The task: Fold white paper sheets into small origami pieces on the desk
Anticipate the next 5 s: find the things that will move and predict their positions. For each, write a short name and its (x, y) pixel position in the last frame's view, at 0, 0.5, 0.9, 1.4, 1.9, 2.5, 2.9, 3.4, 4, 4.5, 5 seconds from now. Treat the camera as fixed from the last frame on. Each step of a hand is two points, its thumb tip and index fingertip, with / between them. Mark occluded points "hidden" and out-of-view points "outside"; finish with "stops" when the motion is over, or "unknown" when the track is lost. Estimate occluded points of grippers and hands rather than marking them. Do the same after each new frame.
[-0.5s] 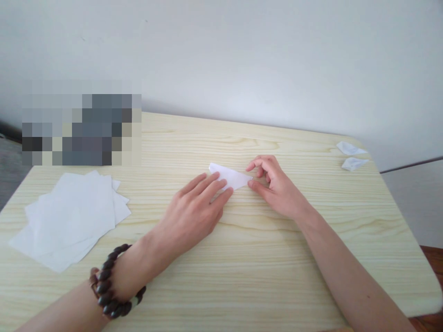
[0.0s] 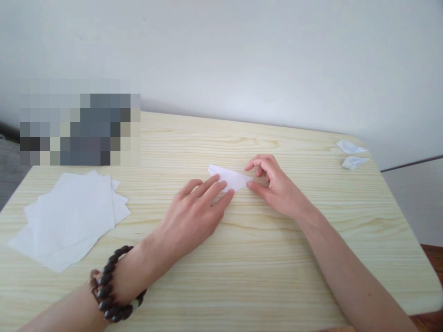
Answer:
white folded origami paper: (230, 179) (227, 182) (228, 184) (228, 183) (227, 184) (228, 193) (228, 192) (228, 189) (227, 190) (230, 189) (225, 190)
left hand: (220, 203)/(232, 197) (216, 188)/(214, 168) (217, 188)/(217, 172) (217, 188)/(220, 172) (218, 189)/(220, 174) (216, 188)/(221, 184) (217, 187)/(218, 188) (217, 185)/(220, 186) (202, 198)/(220, 191) (206, 201)/(223, 188) (196, 205)/(209, 190)
right hand: (251, 181)/(246, 170) (239, 187)/(235, 170) (238, 188)/(235, 173) (237, 189)/(234, 174) (237, 190)/(237, 178) (238, 193)/(236, 187) (241, 191)/(234, 188) (242, 186)/(234, 185) (249, 194)/(236, 191) (253, 197)/(239, 189) (258, 197)/(240, 189)

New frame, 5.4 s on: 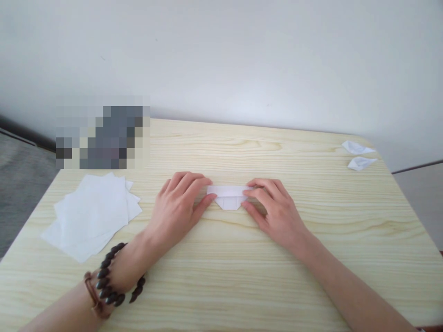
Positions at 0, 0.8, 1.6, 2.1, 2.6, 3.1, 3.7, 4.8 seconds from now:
white folded origami paper: (229, 196) (229, 192) (228, 195) (229, 197) (230, 189) (229, 182) (227, 179) (225, 181)
left hand: (213, 196)/(213, 184) (218, 190)/(223, 181) (224, 196)/(220, 194) (220, 193)/(226, 195) (216, 185)/(216, 184) (218, 191)/(222, 190) (214, 188)/(222, 185) (215, 181)/(217, 177)
right hand: (246, 203)/(244, 197) (241, 196)/(240, 193) (237, 198)/(239, 186) (241, 193)/(244, 209) (243, 192)/(242, 190) (243, 189)/(237, 190) (246, 187)/(235, 186) (237, 183)/(231, 178)

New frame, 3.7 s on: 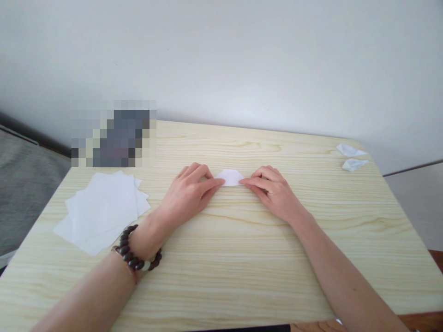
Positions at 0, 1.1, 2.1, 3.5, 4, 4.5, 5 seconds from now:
right hand: (248, 185)/(238, 184) (240, 181)/(234, 177) (240, 181)/(235, 177) (246, 189)/(235, 191) (244, 189)/(234, 193) (261, 184)/(251, 193) (241, 187)/(236, 182)

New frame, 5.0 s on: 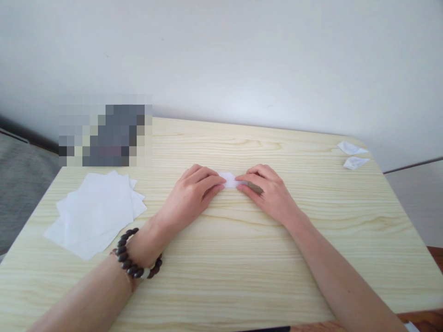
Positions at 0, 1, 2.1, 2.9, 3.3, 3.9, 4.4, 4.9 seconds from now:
white folded origami paper: (229, 180) (233, 187) (234, 197) (233, 195) (231, 204) (233, 205) (230, 197) (224, 189)
left hand: (223, 188)/(226, 183) (226, 190)/(231, 188) (230, 196)/(203, 200) (225, 186)/(216, 199) (229, 195)/(229, 198) (229, 198)/(230, 201) (227, 190)/(226, 195) (220, 182)/(219, 187)
right hand: (240, 187)/(236, 182) (242, 192)/(237, 191) (244, 190)/(243, 193) (246, 186)/(243, 188) (237, 198)/(237, 200) (238, 200)/(238, 203) (247, 197)/(248, 201) (255, 195)/(246, 178)

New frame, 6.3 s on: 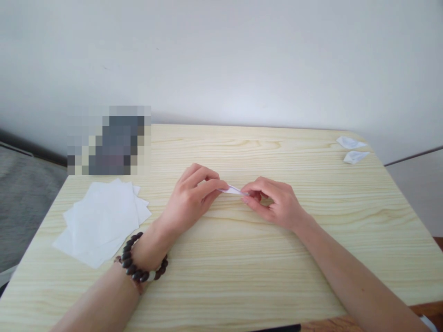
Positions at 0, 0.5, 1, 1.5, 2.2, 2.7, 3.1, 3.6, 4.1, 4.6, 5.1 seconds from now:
white folded origami paper: (233, 190) (238, 186) (238, 190) (237, 190) (235, 191) (236, 193) (238, 190) (238, 191) (237, 184) (236, 187) (225, 208)
left hand: (223, 187)/(228, 189) (221, 189)/(233, 186) (228, 195)/(236, 193) (231, 194)/(235, 193) (230, 194)/(233, 195) (230, 197)/(233, 197) (230, 196)/(234, 197) (226, 194)/(237, 193) (219, 189)/(233, 183) (226, 194)/(235, 184) (237, 203)/(236, 202)
right hand: (245, 199)/(243, 196) (249, 196)/(248, 195) (246, 195)/(244, 194) (246, 194)/(241, 192) (243, 196)/(239, 194) (244, 194)/(240, 196) (241, 197)/(243, 191) (243, 195)/(239, 194) (250, 189)/(247, 189) (253, 185)/(252, 184) (244, 199)/(244, 199)

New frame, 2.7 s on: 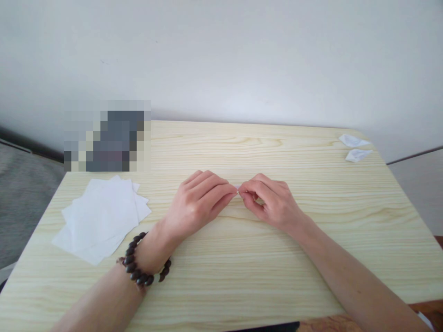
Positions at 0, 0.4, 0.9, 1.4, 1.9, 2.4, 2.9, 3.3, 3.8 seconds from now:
white folded origami paper: (237, 191) (239, 188) (239, 189) (238, 182) (237, 185) (226, 206) (219, 218) (214, 226) (219, 223)
left hand: (231, 195)/(235, 195) (231, 194)/(235, 195) (227, 192)/(238, 191) (220, 186)/(234, 181) (227, 192)/(237, 181) (238, 201)/(237, 200) (238, 202)/(238, 209) (239, 202)/(235, 216) (238, 205)/(238, 212)
right hand: (245, 192)/(241, 194) (242, 195)/(244, 189) (244, 193)/(240, 192) (251, 187)/(249, 187) (254, 182)/(254, 182) (245, 197)/(245, 197) (243, 206)/(243, 203) (246, 206)/(239, 207) (242, 207)/(243, 208)

